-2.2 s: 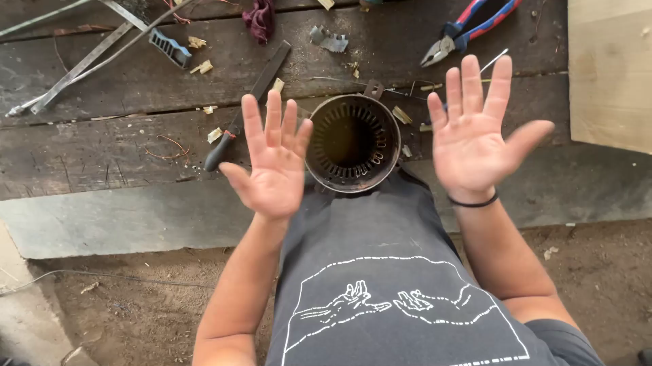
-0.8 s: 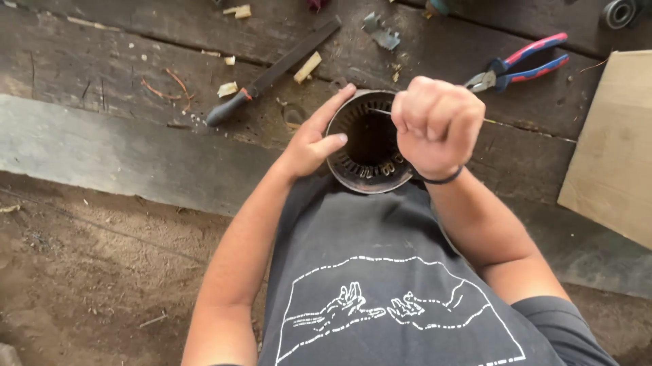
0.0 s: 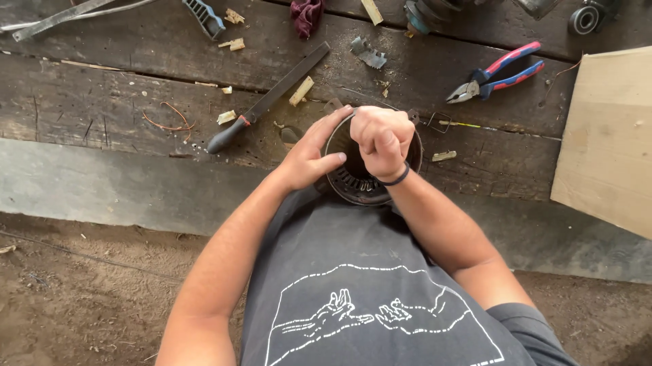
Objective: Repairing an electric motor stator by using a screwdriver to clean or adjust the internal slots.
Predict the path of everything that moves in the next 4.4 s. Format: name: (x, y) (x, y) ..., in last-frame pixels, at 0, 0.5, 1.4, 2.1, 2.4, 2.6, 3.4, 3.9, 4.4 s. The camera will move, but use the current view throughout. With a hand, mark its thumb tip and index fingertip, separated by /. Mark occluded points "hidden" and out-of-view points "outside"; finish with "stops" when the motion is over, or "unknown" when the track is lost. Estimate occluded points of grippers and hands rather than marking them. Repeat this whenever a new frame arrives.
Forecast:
blue-handled screwdriver: (398, 142) (400, 146) hidden (398, 148) (410, 147) (409, 146) (412, 136) (409, 138) (380, 132)
right hand: (396, 135)/(372, 155) (470, 163)/(431, 171) (384, 153)/(376, 167) (402, 159)/(414, 158) (426, 161)/(437, 158) (423, 157)/(432, 155) (428, 144)/(438, 142) (423, 144)/(433, 142) (368, 130)/(374, 122)

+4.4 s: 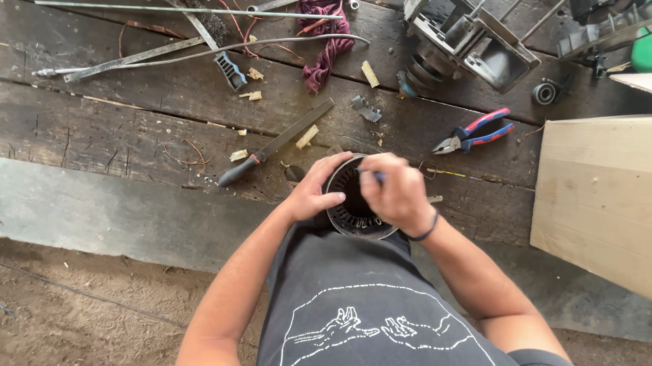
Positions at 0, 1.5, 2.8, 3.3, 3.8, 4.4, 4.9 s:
cylindrical metal motor stator: (364, 196) (362, 201) (363, 194) (361, 206) (364, 205) (359, 197) (366, 210)
blue-handled screwdriver: (374, 175) (363, 178) (377, 189) hidden hidden hidden hidden
right hand: (364, 172)/(369, 166) (356, 177)/(359, 172) (374, 208)/(378, 206) (348, 188)/(351, 180) (356, 186)/(355, 180) (360, 182)/(358, 171) (357, 186)/(354, 173)

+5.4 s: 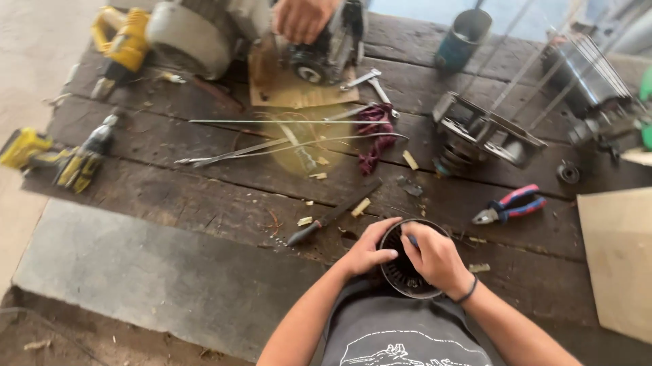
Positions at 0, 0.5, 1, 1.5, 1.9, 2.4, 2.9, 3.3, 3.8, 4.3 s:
cylindrical metal motor stator: (412, 260) (417, 254) (416, 255) (417, 255) (413, 257) (414, 258) (420, 254) (421, 236) (421, 239) (432, 239)
blue-handled screwdriver: (412, 239) (456, 232) (450, 246) (449, 241) (418, 237) (411, 239) (482, 248) (465, 261) (464, 258) (456, 256)
left hand: (396, 255)/(398, 218) (397, 258)/(398, 219) (397, 257)/(399, 219) (398, 257)/(399, 220) (397, 257)/(399, 220) (399, 251)/(385, 208) (394, 253)/(395, 211) (395, 239)/(395, 194) (394, 246)/(391, 205) (405, 246)/(411, 204)
right hand: (400, 236)/(403, 227) (443, 231)/(450, 231) (441, 249)/(447, 246) (443, 244)/(448, 243) (408, 235)/(408, 230) (400, 236)/(400, 231) (483, 252)/(491, 255) (469, 286)/(471, 281) (472, 285)/(467, 280) (449, 271)/(450, 266)

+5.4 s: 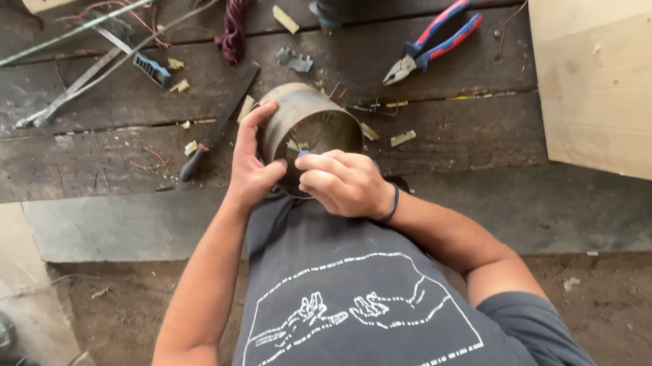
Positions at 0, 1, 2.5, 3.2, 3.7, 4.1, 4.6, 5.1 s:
cylindrical metal motor stator: (310, 138) (309, 136) (255, 143) (290, 167) (300, 167) stops
blue-handled screwdriver: (305, 157) (307, 175) (296, 164) (342, 173) (338, 151) (341, 170) (351, 171) (347, 174)
left hand: (281, 160)/(270, 104) (278, 161)/(279, 96) (222, 145)/(219, 134) (244, 136)/(261, 136) (254, 139)/(264, 143) (258, 146)/(267, 145) stops
right hand: (300, 187)/(301, 181) (296, 189)/(303, 187) (285, 175)/(296, 170) (321, 182)/(322, 173) (356, 173)/(360, 157) (360, 206)/(357, 189) (374, 210)/(370, 194) (368, 209)/(366, 194)

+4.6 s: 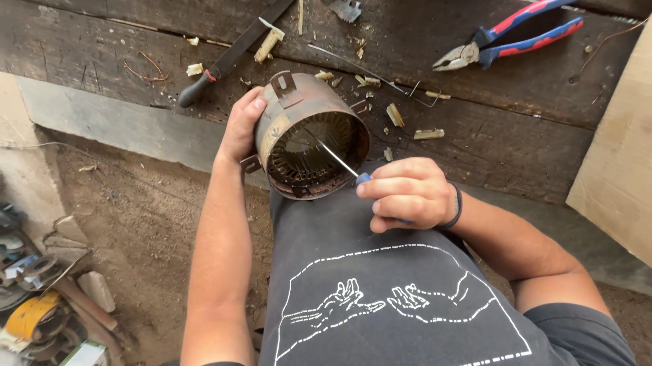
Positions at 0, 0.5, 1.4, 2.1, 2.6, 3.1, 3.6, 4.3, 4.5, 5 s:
cylindrical metal motor stator: (312, 136) (313, 138) (314, 135) (295, 123) (293, 103) (302, 105) (277, 99) (274, 102) (267, 101) (273, 105)
blue-handled screwdriver: (364, 180) (359, 183) (338, 167) (312, 144) (414, 167) (364, 103) (296, 66) (284, 86) (280, 95) (276, 99)
left hand: (268, 101)/(279, 101) (268, 102)/(280, 103) (275, 112)/(283, 78) (262, 115)/(287, 56) (288, 71)/(275, 69) (304, 80)/(283, 66) (283, 74)/(295, 64) (289, 66)/(294, 66) (274, 49)/(287, 43) (273, 56)/(290, 52)
right hand: (374, 231)/(376, 211) (369, 231)/(371, 212) (336, 213)/(343, 198) (307, 177)/(320, 165) (439, 165)/(441, 178) (382, 111)/(387, 114) (300, 71)/(311, 71) (272, 117)/(294, 103) (259, 124)/(285, 110) (261, 98)/(290, 109)

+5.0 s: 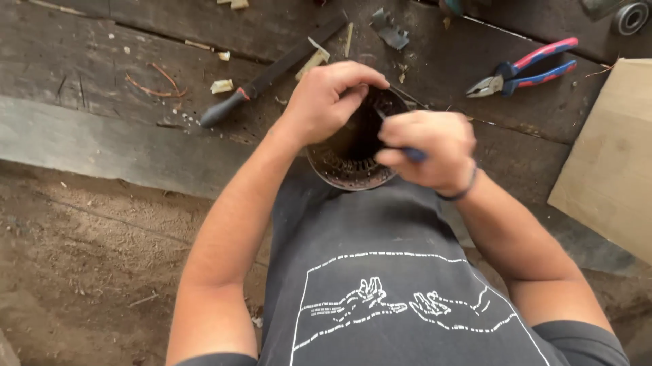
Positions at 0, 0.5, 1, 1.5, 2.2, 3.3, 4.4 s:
blue-handled screwdriver: (395, 136) (434, 106) (435, 108) (433, 103) (399, 113) (401, 112) (392, 98)
left hand: (362, 87)/(383, 84) (361, 93)/(386, 92) (353, 95)/(386, 94) (356, 96)/(385, 94) (345, 96)/(376, 66) (354, 87)/(377, 82) (369, 95)/(382, 91)
right hand: (390, 137)/(399, 144) (450, 115)/(453, 106) (453, 110)/(458, 109) (439, 113)/(448, 100) (374, 114)/(385, 108) (386, 108)/(387, 107) (372, 110)/(377, 91)

